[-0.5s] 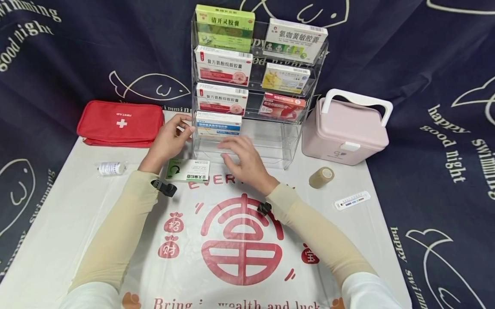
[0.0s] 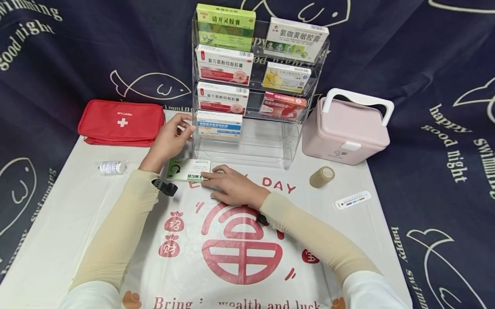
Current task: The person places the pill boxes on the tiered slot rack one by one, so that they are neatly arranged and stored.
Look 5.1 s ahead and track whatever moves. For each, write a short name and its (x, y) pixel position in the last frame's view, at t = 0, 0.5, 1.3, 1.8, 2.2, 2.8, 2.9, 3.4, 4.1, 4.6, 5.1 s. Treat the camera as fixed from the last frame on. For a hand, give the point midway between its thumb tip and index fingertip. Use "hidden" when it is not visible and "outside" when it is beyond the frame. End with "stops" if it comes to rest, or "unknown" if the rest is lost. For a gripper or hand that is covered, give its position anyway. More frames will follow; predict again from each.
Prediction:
green and white pill box: (189, 170) (205, 190) (205, 190) (213, 183) (216, 182) (220, 179) (220, 179) (223, 177) (273, 125) (276, 129) (274, 129)
right hand: (210, 189) (224, 197) (225, 188) (232, 182) (234, 180) (238, 178) (237, 177) (241, 172) (296, 123) (295, 127) (292, 127)

